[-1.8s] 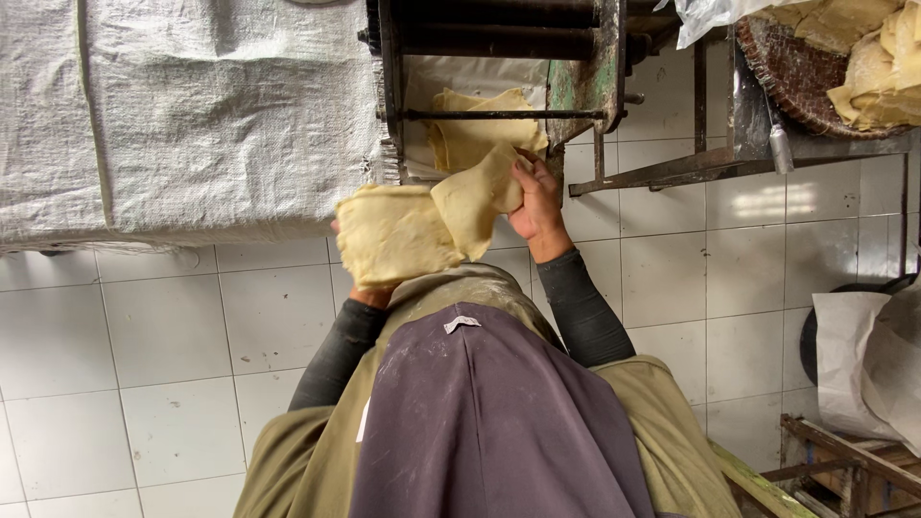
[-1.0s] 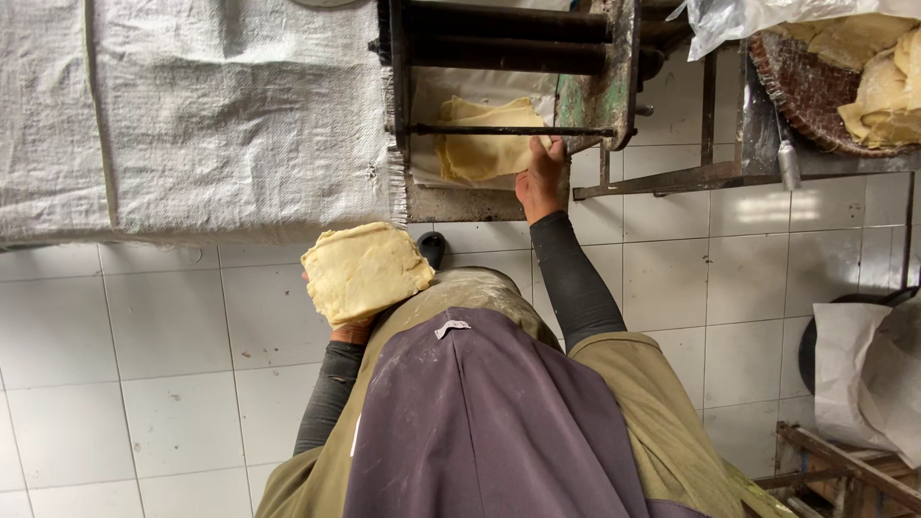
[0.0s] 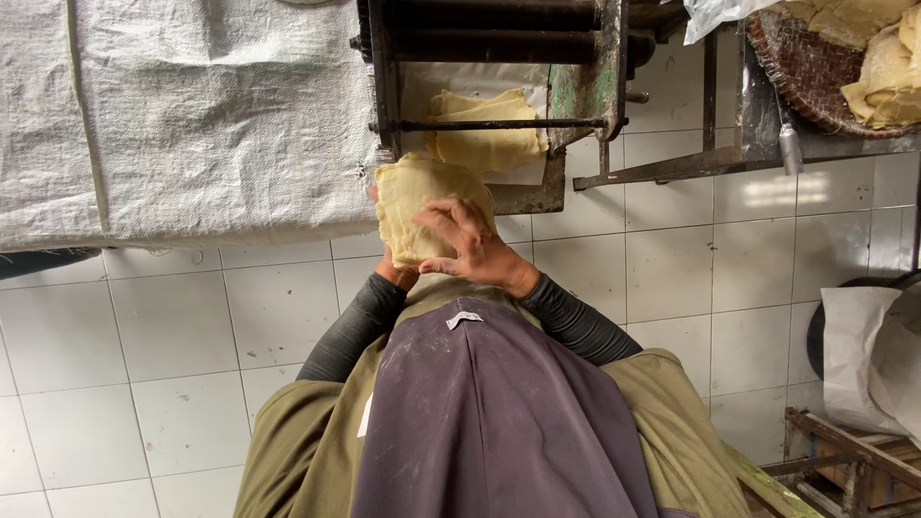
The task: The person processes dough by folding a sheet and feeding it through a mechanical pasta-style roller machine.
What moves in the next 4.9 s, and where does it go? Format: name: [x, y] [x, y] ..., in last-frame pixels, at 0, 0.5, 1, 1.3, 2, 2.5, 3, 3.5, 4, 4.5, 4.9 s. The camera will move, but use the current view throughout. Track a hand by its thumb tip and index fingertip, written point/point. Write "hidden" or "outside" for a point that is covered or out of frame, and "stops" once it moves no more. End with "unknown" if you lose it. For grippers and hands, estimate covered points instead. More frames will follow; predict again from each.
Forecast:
stack of yellow dough sheets: [429, 209] [433, 217] [439, 221] [441, 225] [429, 226] [390, 252] [398, 239] [442, 217] [439, 224] stops
thin yellow dough sheet: hidden hidden hidden hidden [474, 228] [495, 179] [485, 128] stops
left hand: [364, 189]/[429, 168] [374, 196]/[442, 176] [380, 202]/[443, 183] [381, 202]/[442, 184] [381, 197]/[442, 183] [318, 228]/[378, 202] [327, 227]/[388, 201] [388, 193]/[450, 183] [385, 199]/[443, 186] [383, 203]/[452, 196] [388, 199]/[457, 197]
right hand: [422, 271]/[417, 218] [439, 277]/[438, 231] [446, 267]/[437, 254] [444, 253]/[445, 243] [496, 195]/[496, 195] [517, 149]/[511, 147] [517, 168]/[521, 165] [426, 275]/[422, 251] [432, 281]/[427, 268] [430, 291]/[417, 274] [425, 291]/[420, 277]

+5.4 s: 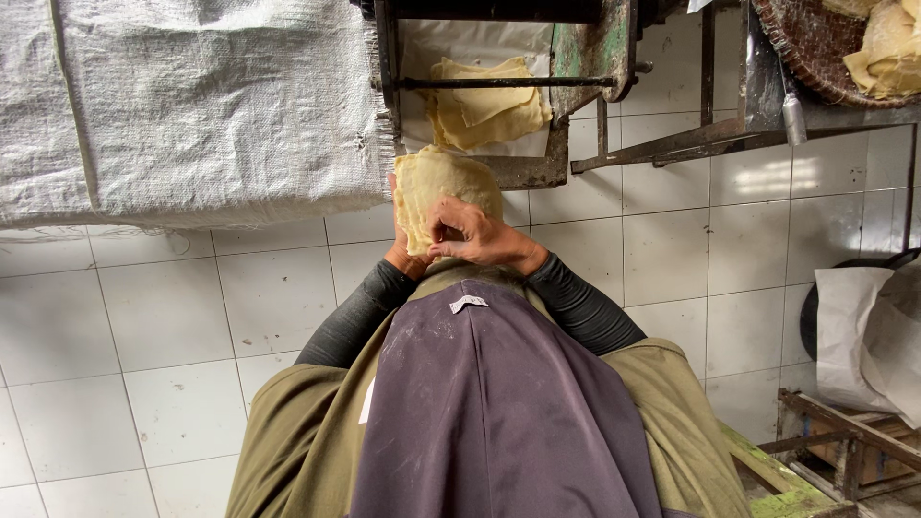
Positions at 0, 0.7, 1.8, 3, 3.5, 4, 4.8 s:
stack of yellow dough sheets: [440, 193] [435, 192] [439, 207] [448, 184] [453, 172] [452, 172] [371, 231]
thin yellow dough sheet: hidden hidden hidden hidden hidden [517, 147] [472, 101]
left hand: [387, 175]/[441, 164] [377, 175]/[432, 155] [395, 172]/[455, 165] [418, 143]/[475, 147] [427, 135]/[467, 140] [408, 140]/[452, 132] [305, 249]/[343, 203]
right hand: [428, 260]/[436, 245] [435, 229]/[439, 219] [439, 185]/[456, 181] [452, 151]/[460, 141] [461, 157]/[492, 140] [521, 126]/[528, 127] [501, 78]/[501, 76]

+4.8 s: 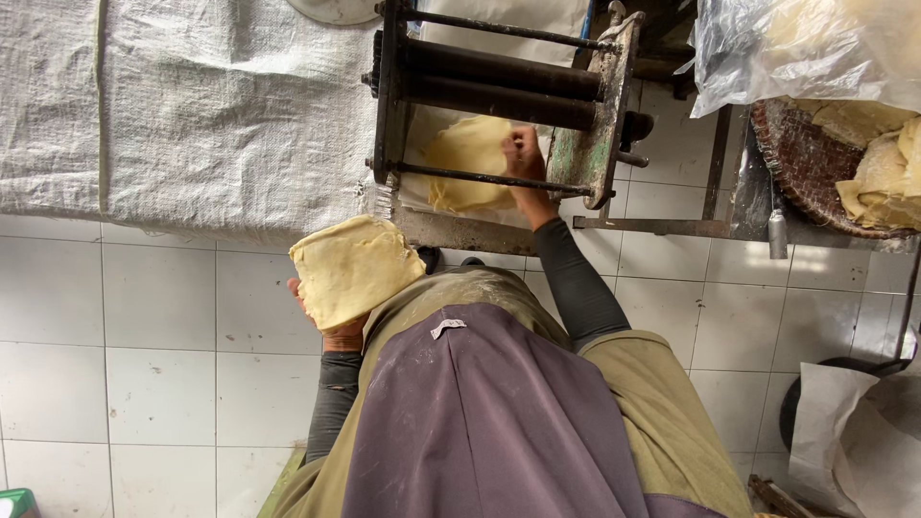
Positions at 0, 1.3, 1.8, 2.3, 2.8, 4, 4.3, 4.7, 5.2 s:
stack of yellow dough sheets: [355, 269] [425, 240] [420, 224] [424, 231] [436, 239] [366, 263] [391, 245] [416, 222] [411, 225]
thin yellow dough sheet: hidden [448, 246] [434, 235] [449, 231] [457, 235] [477, 159] [481, 167] [489, 168] [489, 168]
left hand: [289, 280]/[334, 239] [377, 208]/[437, 198] [420, 229]/[444, 219] [436, 254]/[435, 237] [440, 260]/[442, 241] [359, 289]/[358, 269] [386, 268]/[388, 250] [405, 230]/[423, 221] [404, 237]/[412, 228]
right hand: [503, 144]/[505, 141] [453, 220]/[455, 217] [445, 231]/[450, 219] [472, 211]/[477, 205] [455, 235]/[463, 213] [508, 139]/[505, 134] [501, 163]/[526, 147] [429, 269]/[437, 235] [436, 240]/[439, 236]

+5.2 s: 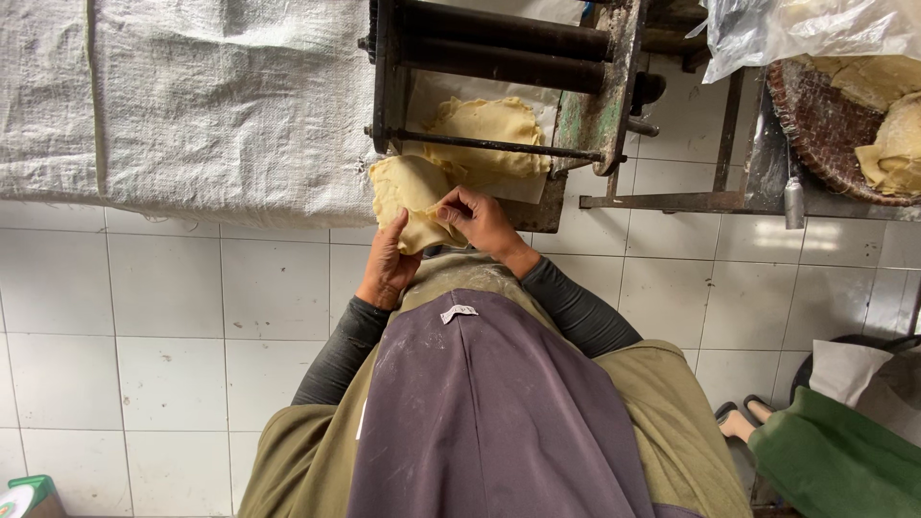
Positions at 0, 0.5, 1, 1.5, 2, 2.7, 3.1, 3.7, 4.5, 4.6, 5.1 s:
stack of yellow dough sheets: [412, 200] [403, 200] [405, 197] [401, 199] [404, 198] [403, 206] [388, 208] [354, 215] [384, 208] [391, 202] [415, 199]
thin yellow dough sheet: hidden hidden hidden hidden [428, 216] [446, 220] [442, 229] [440, 225] [489, 135] stops
left hand: [404, 212]/[413, 203] [407, 228]/[407, 205] [413, 236]/[413, 213] [411, 230]/[407, 202] [412, 228]/[405, 202] [408, 228]/[406, 215] [388, 235]/[389, 215] [347, 245]/[344, 217] [365, 220]/[375, 206] [378, 215]/[385, 197] [417, 223]/[417, 209]
right hand: [437, 214]/[440, 211] [426, 228]/[420, 223] [422, 227]/[427, 222] [427, 232]/[425, 227] [435, 210]/[435, 206] [450, 207]/[455, 188] [447, 211]/[451, 200] [438, 208]/[450, 201] [461, 189]/[466, 163] [433, 227]/[432, 192] [434, 225]/[439, 194]

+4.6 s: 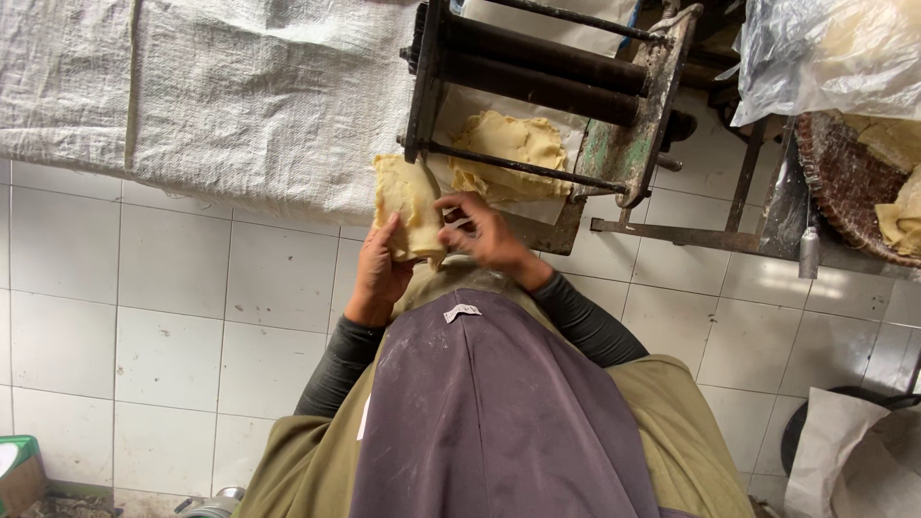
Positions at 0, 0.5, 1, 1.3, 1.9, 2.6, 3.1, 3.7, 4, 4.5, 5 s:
stack of yellow dough sheets: [407, 207] [431, 207] [434, 220] [436, 231] [406, 237] [350, 244] [354, 241] [410, 208] [417, 193] stops
thin yellow dough sheet: hidden hidden hidden [471, 228] [467, 205] [495, 149] [508, 158] [515, 160] stops
left hand: [393, 219]/[402, 202] [431, 231]/[432, 217] [443, 235]/[436, 209] [441, 240]/[436, 209] [391, 237]/[391, 222] [331, 243]/[333, 227] [343, 239]/[345, 219] [404, 210]/[409, 195] [422, 225]/[410, 187] [420, 231]/[406, 191] [428, 235]/[413, 191]
right hand: [446, 237]/[448, 201] [447, 234]/[455, 204] [439, 219]/[452, 189] [446, 206]/[448, 188] [467, 200]/[464, 192] [526, 135]/[517, 125] [548, 152]/[560, 121] [423, 263]/[415, 226] [437, 251]/[434, 228] [443, 245]/[443, 229] [441, 241]/[441, 226]

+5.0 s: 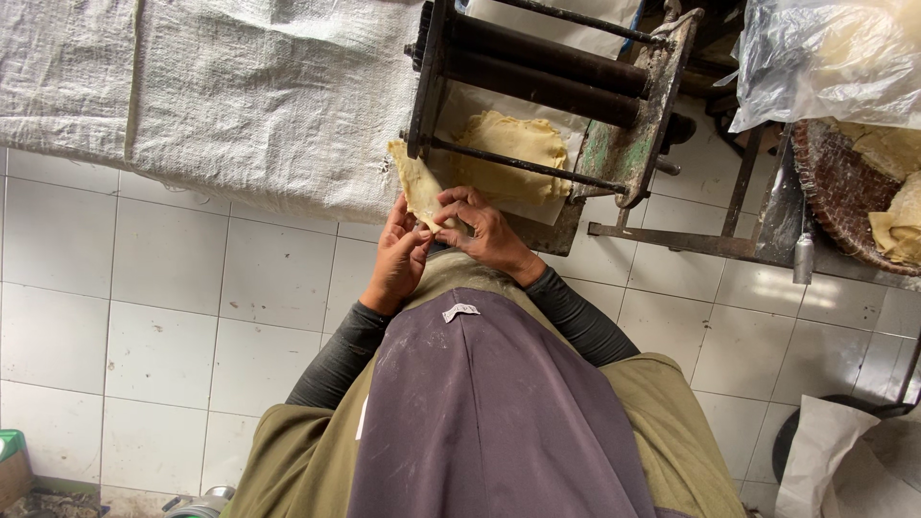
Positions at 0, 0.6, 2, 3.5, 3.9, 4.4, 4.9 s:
stack of yellow dough sheets: [417, 187] [421, 188] [431, 208] [415, 224] [297, 237] [332, 247] [332, 248]
thin yellow dough sheet: hidden hidden [468, 209] [480, 198] [493, 181] [481, 184] [486, 186]
left hand: [424, 232]/[411, 187] [440, 235]/[415, 185] [424, 204]/[429, 190] [396, 217]/[399, 207] [281, 231]/[288, 223] [311, 237]/[313, 221] [312, 234]/[317, 216]
right hand: [438, 237]/[438, 223] [441, 224]/[443, 227] [485, 190]/[483, 183] [503, 164]/[511, 166] [508, 161]/[532, 161] [466, 184]/[478, 172] [488, 177]/[489, 172]

